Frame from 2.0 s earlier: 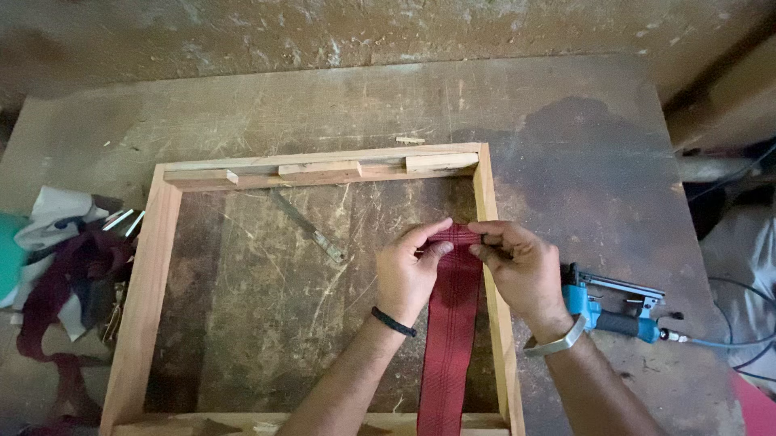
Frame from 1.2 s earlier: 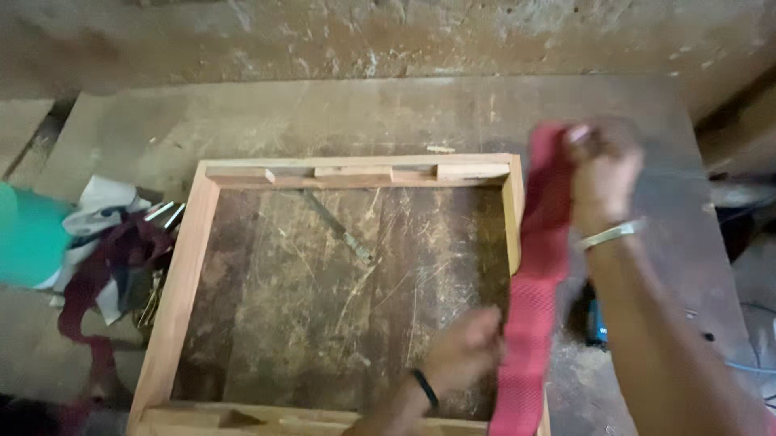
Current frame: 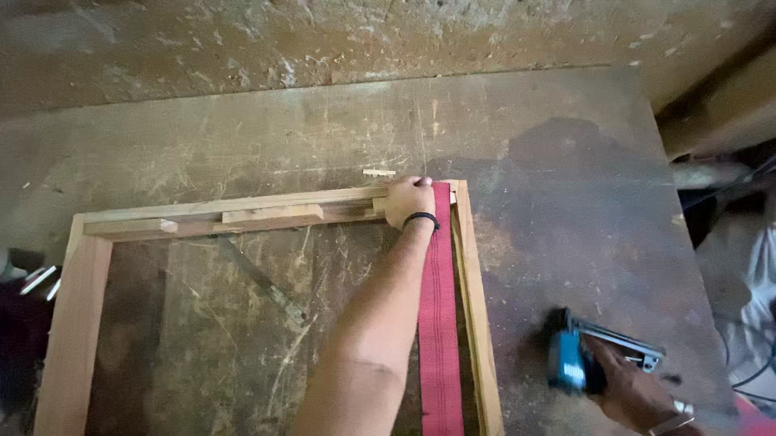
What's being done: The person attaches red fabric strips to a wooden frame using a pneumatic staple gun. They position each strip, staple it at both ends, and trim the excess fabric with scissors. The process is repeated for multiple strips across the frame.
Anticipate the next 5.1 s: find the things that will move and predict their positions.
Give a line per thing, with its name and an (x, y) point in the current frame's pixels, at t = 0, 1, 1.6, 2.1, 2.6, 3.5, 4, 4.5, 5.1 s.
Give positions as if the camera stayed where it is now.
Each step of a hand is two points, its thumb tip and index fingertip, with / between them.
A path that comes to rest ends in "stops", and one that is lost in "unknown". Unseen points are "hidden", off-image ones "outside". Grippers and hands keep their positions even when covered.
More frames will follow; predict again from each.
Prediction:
blue pneumatic staple gun: (594, 361) (471, 198) (469, 203) (462, 206) (456, 204) (546, 327) stops
red fabric strip: (438, 315) (425, 305) (434, 304) (436, 310) (439, 314) (444, 398) (444, 393) (442, 398) (447, 366)
left hand: (428, 181)/(423, 182) (426, 179)/(415, 183) (419, 180)/(410, 181) (421, 184)/(414, 185) (407, 179)/(405, 181) (461, 416)/(475, 416) outside outside outside
right hand: (585, 389)/(583, 333) (457, 203)/(460, 208) (451, 207)/(452, 210) (446, 207)/(450, 213) (439, 209)/(446, 215) (481, 393)/(495, 375) (476, 350)/(492, 344) (467, 354)/(480, 342) (483, 375)/(490, 362)

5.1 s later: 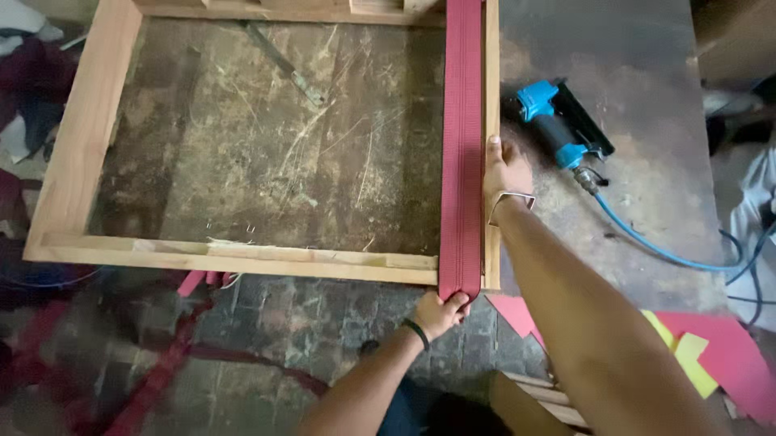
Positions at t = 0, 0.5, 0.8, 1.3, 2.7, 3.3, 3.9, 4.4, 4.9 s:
blue pneumatic staple gun: (557, 125) (557, 125) (557, 125) (557, 125) (565, 133) (573, 197) (521, 325) (500, 324) (503, 323)
red fabric strip: (462, 133) (466, 137) (461, 139) (473, 143) (468, 137) (467, 121) (473, 137) (477, 142) (486, 140)
left hand: (469, 297)/(470, 309) (465, 314)/(463, 324) (462, 312)/(461, 321) (464, 296)/(466, 311) (461, 320)/(460, 335) (470, 300)/(468, 315) (482, 303)/(478, 316) (476, 315)/(475, 321) (482, 322)/(477, 322)
right hand: (496, 143)/(502, 147) (500, 208)/(508, 190) (491, 206)/(506, 192) (497, 198)/(511, 182) (555, 181)/(591, 153) (554, 214)/(573, 192) (507, 344)/(511, 361) (486, 344)/(495, 364) (491, 346)/(496, 355)

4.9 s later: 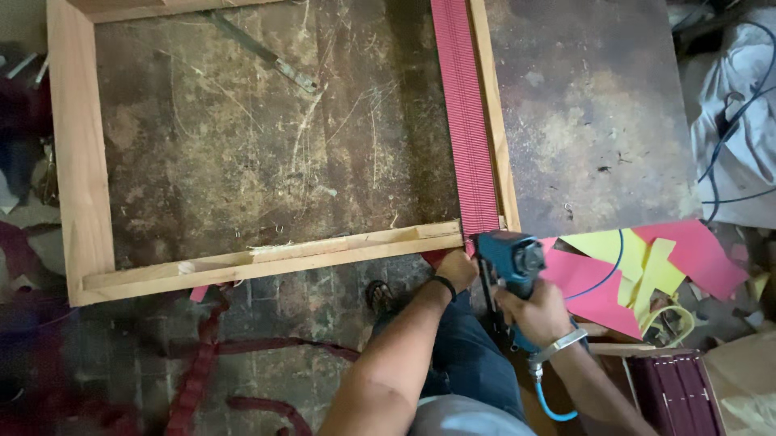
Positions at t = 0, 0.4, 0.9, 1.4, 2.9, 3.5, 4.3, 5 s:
blue pneumatic staple gun: (512, 276) (542, 211) (459, 153) (467, 122) stops
large metal scissors: hidden hidden hidden hidden (520, 230) (540, 228) (492, 231) (573, 127)
red fabric strip: (462, 97) (451, 93) (443, 84) (443, 84) (443, 84) (443, 50) (457, 59) (457, 59)
red fabric strip: hidden hidden hidden hidden hidden hidden (460, 263) (438, 245)
left hand: (481, 266)/(476, 266) (474, 273)/(469, 266) (262, 286)/(270, 279) (61, 213)/(36, 207) (521, 261)/(513, 253) (464, 256)/(462, 249) (465, 265)/(458, 258) (432, 236)/(427, 234)
right hand: (501, 294)/(506, 299) (526, 234)/(532, 206) (459, 187)/(451, 157) (495, 214)/(528, 201) (574, 282)/(579, 267) (573, 242)/(582, 242) (534, 256)/(549, 235) (573, 160)/(582, 160)

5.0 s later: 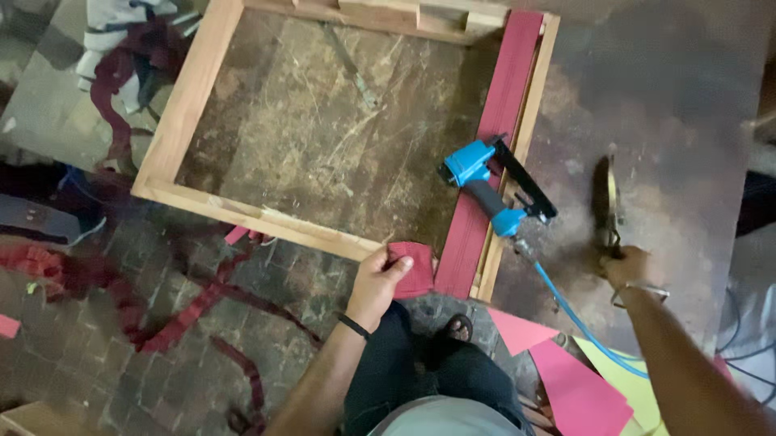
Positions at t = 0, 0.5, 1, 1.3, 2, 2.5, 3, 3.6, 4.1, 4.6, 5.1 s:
blue pneumatic staple gun: (490, 184) (490, 184) (490, 184) (490, 184) (490, 184) (498, 184) (542, 6) (521, 9) (514, 5) (505, 13) (503, 23)
red fabric strip: (412, 269) (401, 210) (401, 154) (422, 152) (453, 121) (458, 128) (460, 130) (456, 127) (458, 120) (458, 137) (458, 141)
left hand: (409, 259)/(408, 257) (415, 153)/(405, 153) (451, 42)/(457, 7) (460, 55)/(465, 27) (493, 8)/(492, 8) (494, 10)/(491, 11) (495, 11)/(489, 15) (492, 10)/(487, 9) (481, 21)/(465, 18) (479, 55)/(460, 55) (475, 78)/(465, 84)
right hand: (599, 257)/(611, 260) (439, 169)/(465, 146) (467, 45)/(472, 18) (477, 59)/(483, 41) outside (481, 193)/(505, 186) (525, 24)/(527, 32) (507, 17)/(510, 24) (494, 7)/(497, 14) (486, 10)/(490, 21) (484, 11)/(488, 21)

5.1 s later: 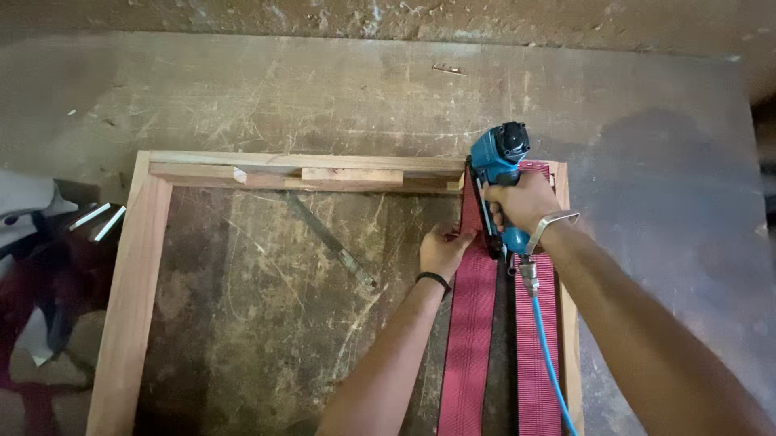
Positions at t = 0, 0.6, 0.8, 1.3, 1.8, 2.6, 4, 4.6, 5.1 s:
blue pneumatic staple gun: (501, 185) (565, 204) (563, 205) (554, 210) (554, 210) (554, 210) (554, 210) (572, 201) outside
red fabric strip: (470, 305) (484, 310) (491, 320) (488, 352) (485, 370) (476, 376) (474, 276) (489, 292) (480, 279)
left hand: (473, 231)/(458, 231) (495, 334)/(513, 329) (500, 360)/(519, 362) (497, 408)/(512, 407) (500, 415)/outside outside outside/(451, 432) outside/(461, 427) outside/(470, 421)
right hand: (485, 188)/(491, 198) (538, 224)/(568, 182) (534, 246)/(560, 199) outside outside outside outside (551, 261)/(598, 222) outside

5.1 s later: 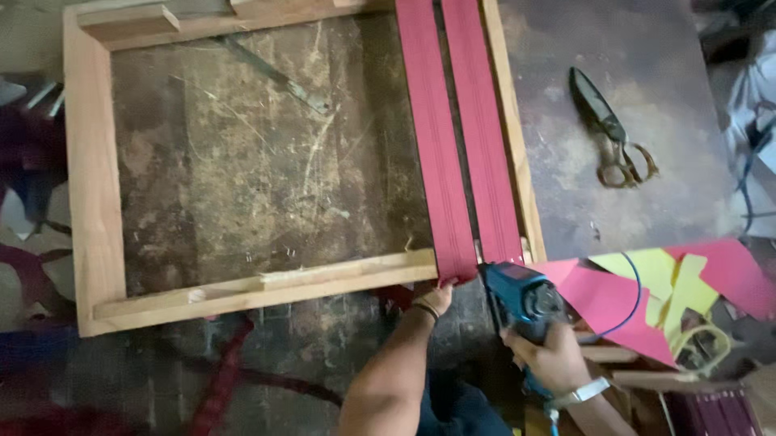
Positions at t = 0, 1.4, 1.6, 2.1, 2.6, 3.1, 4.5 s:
blue pneumatic staple gun: (527, 315) (516, 310) (532, 251) (538, 141) (522, 129) stops
large metal scissors: (614, 131) (614, 131) (614, 131) (614, 131) (590, 130) (594, 150) (463, 277)
red fabric strip: (434, 127) (445, 134) (440, 132) (437, 141) (416, 135) (404, 128) (403, 129)
left hand: (457, 273)/(448, 264) (462, 278)/(465, 286) (466, 294)/(476, 303) (468, 307)/(461, 301) (446, 294)/(446, 294) (432, 291)/(427, 291) (433, 293)/(432, 294)
right hand: (505, 325)/(511, 329) (493, 325)/(502, 324) (520, 282)/(532, 248) (539, 173)/(551, 130) (575, 160)/(581, 140) (596, 185)/(614, 196) (511, 297)/(523, 274)

